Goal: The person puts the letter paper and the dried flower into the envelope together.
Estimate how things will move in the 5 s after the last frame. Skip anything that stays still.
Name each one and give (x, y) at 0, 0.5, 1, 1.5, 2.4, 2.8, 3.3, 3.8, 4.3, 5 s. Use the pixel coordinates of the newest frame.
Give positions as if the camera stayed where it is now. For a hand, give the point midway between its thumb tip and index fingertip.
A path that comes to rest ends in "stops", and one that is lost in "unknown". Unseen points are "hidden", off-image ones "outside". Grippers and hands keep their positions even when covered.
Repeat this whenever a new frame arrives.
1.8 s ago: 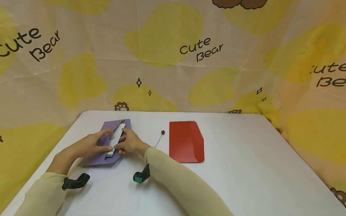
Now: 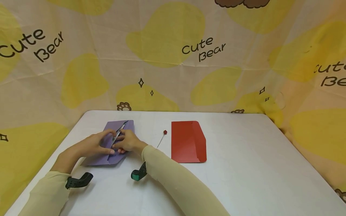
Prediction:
right hand: (114, 138) (115, 137) (116, 135) (118, 135) (122, 136) (125, 138) (128, 143) (130, 145) (133, 145) (136, 143)

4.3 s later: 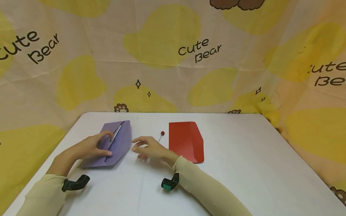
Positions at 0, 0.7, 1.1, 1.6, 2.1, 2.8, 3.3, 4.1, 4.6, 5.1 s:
right hand: (130, 147) (133, 144) (137, 141) (144, 137) (151, 137) (157, 141) stops

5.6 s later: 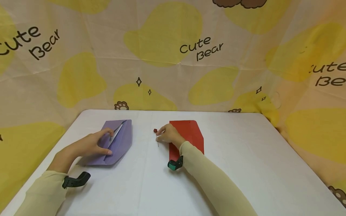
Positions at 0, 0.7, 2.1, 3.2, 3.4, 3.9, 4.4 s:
dried red flower: (157, 136) (156, 134) (155, 127) (144, 129) (142, 130) (139, 131) (133, 133)
right hand: (154, 138) (155, 138) (155, 132) (145, 134) (142, 135) (138, 136) (133, 139)

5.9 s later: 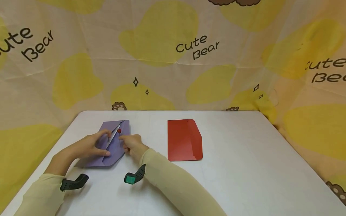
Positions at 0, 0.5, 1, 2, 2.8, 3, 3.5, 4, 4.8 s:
right hand: (119, 139) (116, 140) (115, 142) (112, 140) (115, 136) (117, 135) (122, 131) (129, 128) (144, 126)

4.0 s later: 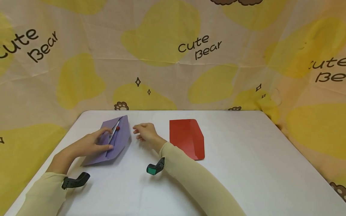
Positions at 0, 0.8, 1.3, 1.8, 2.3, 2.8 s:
right hand: (131, 128) (147, 125) (156, 122) (166, 121) (173, 120) (175, 120)

